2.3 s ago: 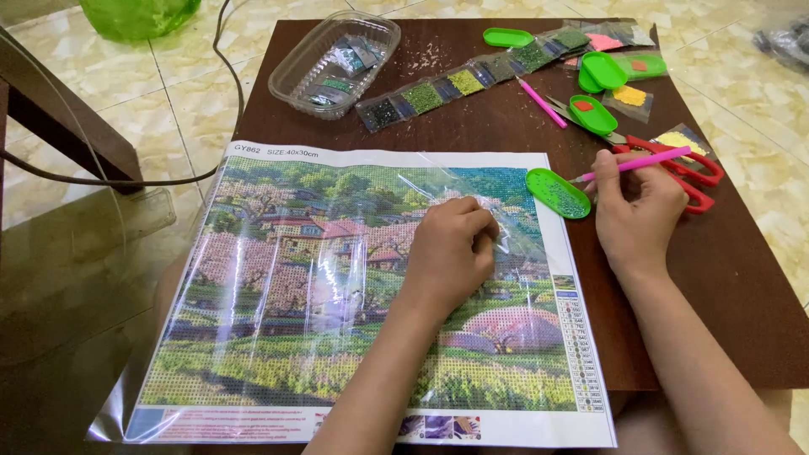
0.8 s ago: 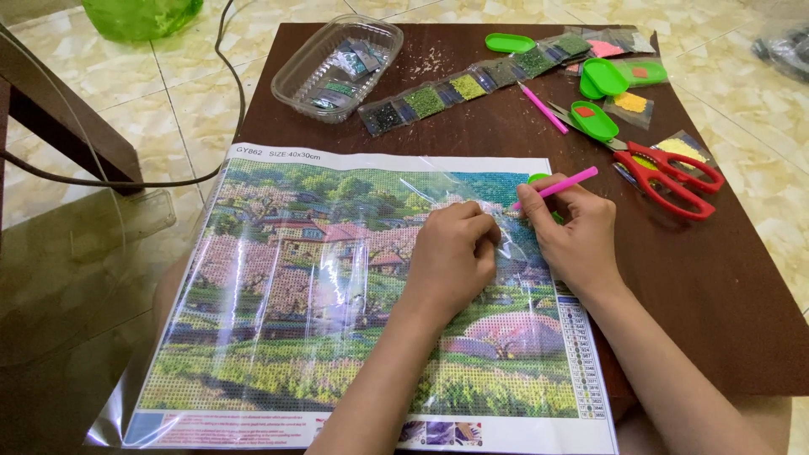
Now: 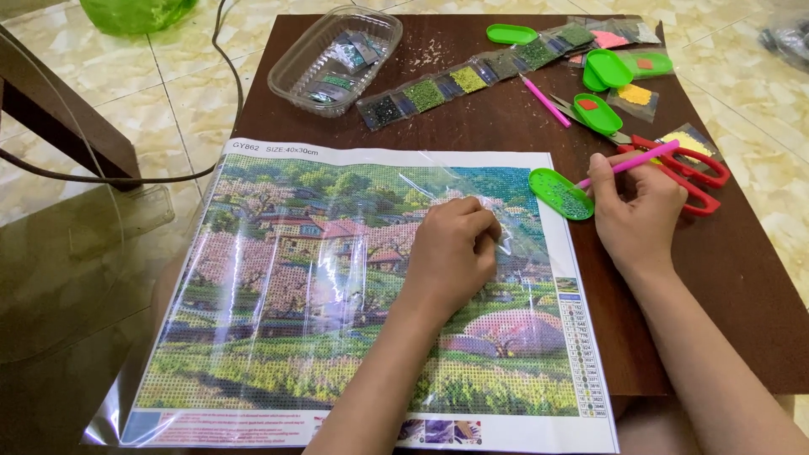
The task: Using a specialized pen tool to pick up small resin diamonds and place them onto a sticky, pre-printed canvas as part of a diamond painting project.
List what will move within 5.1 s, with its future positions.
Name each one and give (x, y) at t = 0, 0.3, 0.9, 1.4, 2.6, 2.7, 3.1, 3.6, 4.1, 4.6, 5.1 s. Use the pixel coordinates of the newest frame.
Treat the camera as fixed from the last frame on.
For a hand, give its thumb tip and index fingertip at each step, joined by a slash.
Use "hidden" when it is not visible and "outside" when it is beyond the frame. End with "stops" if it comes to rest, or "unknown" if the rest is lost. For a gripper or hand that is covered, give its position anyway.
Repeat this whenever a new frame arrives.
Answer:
pink diamond painting pen: (624, 166) (630, 164) (553, 182) (549, 183) (548, 184) (560, 181) (644, 165) (628, 167) (568, 180) (555, 184) (558, 184)
right hand: (596, 155)/(589, 177) (599, 153)/(590, 179) (519, 178)/(518, 193) (517, 179)/(516, 196) (517, 178)/(513, 195) (523, 174)/(520, 191) (618, 152)/(608, 171) (597, 159)/(594, 180) (532, 170)/(529, 194) (521, 181)/(520, 199) (522, 180)/(519, 197)

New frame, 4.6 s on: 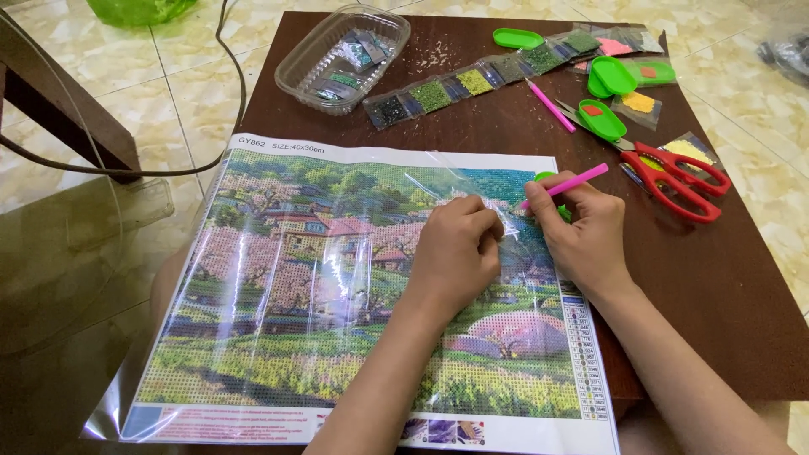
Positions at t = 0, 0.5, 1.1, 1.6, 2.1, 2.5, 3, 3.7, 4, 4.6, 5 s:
pink diamond painting pen: (562, 187) (565, 187) (559, 188) (571, 187) (537, 197) (529, 199) (526, 201) (566, 148) (575, 117) (636, 165) (642, 170)
right hand: (529, 183)/(527, 201) (530, 183)/(526, 199) (524, 185)/(521, 200) (535, 177)/(525, 181) (497, 215)/(502, 198) (499, 217)/(499, 202) (501, 213)/(497, 198) (531, 162)/(534, 138) (547, 133)/(546, 111) (613, 148)/(602, 144) (617, 161)/(610, 183)

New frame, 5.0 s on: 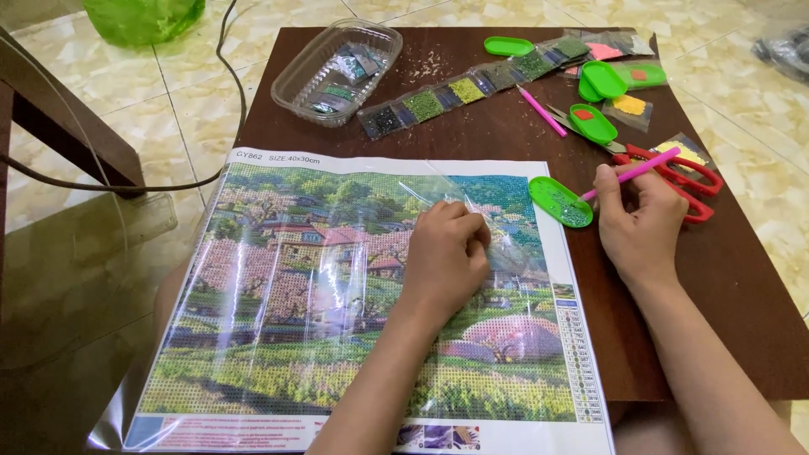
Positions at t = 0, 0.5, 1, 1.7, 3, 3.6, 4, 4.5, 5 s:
pink diamond painting pen: (627, 174) (636, 176) (591, 201) (579, 204) (625, 186) (616, 188) (596, 202) (584, 208) (580, 208)
right hand: (602, 167)/(596, 188) (612, 164)/(604, 191) (558, 190)/(556, 205) (545, 198)/(545, 217) (596, 176)/(588, 190) (584, 181)/(577, 198) (567, 195)/(560, 208) (552, 199)/(547, 218) (549, 201)/(544, 224)

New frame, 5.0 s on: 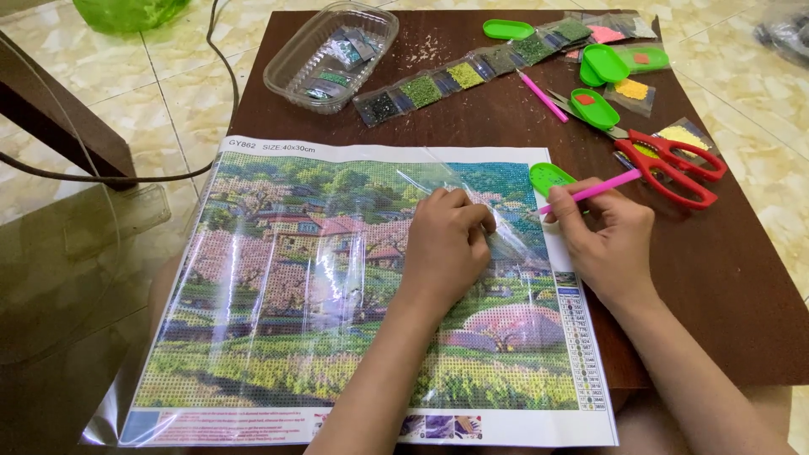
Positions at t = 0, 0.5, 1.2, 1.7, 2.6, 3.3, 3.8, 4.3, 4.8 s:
pink diamond painting pen: (585, 193) (626, 168) (622, 170) (594, 196) (582, 198) (582, 197) (573, 201) stops
right hand: (553, 186)/(547, 210) (595, 160)/(588, 175) (590, 163)/(582, 185) (561, 192)/(558, 200) (545, 197)/(546, 215) (547, 194)/(546, 215) (538, 199)/(540, 213) stops

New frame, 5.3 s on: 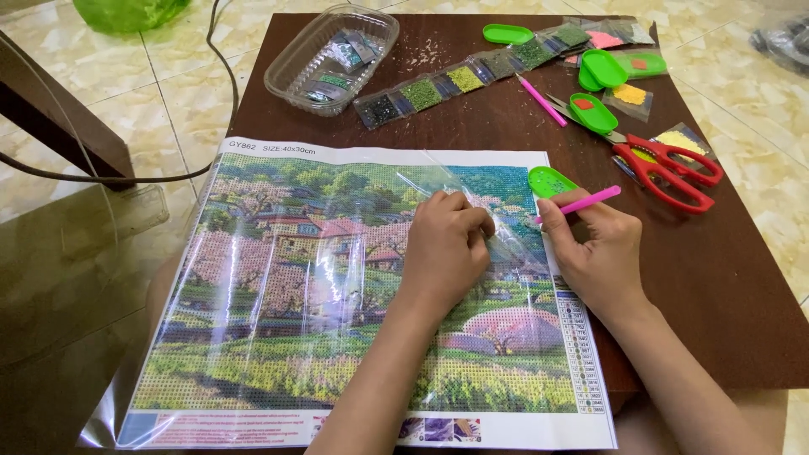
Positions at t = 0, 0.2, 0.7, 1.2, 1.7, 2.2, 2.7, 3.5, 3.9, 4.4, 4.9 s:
pink diamond painting pen: (575, 206) (576, 206) (587, 202) (576, 204) (626, 193) (626, 164) (606, 167) (597, 199) (589, 201) (605, 196) (609, 161)
right hand: (541, 199)/(540, 212) (543, 199)/(541, 212) (551, 195)/(546, 210) (540, 202)/(538, 214) (592, 178)/(581, 189) (584, 162)/(588, 165) (573, 165)/(572, 175) (558, 202)/(556, 210) (548, 203)/(548, 210) (563, 198)/(563, 202) (574, 161)/(574, 172)

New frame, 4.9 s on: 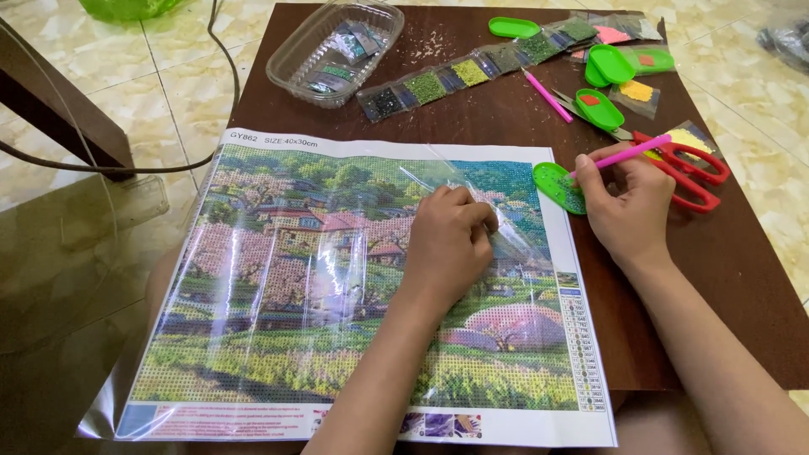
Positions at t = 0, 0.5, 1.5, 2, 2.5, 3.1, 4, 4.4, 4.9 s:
pink diamond painting pen: (616, 158) (626, 167) (590, 199) (629, 179) (613, 156) (608, 195) (596, 199) (623, 153) (608, 148)
right hand: (581, 157)/(580, 169) (586, 164)/(581, 180) (548, 202)/(550, 211) (587, 176)/(584, 185) (576, 156)/(575, 169) (567, 197)/(565, 206) (553, 205)/(554, 210) (586, 151)/(582, 162) (573, 150)/(571, 160)

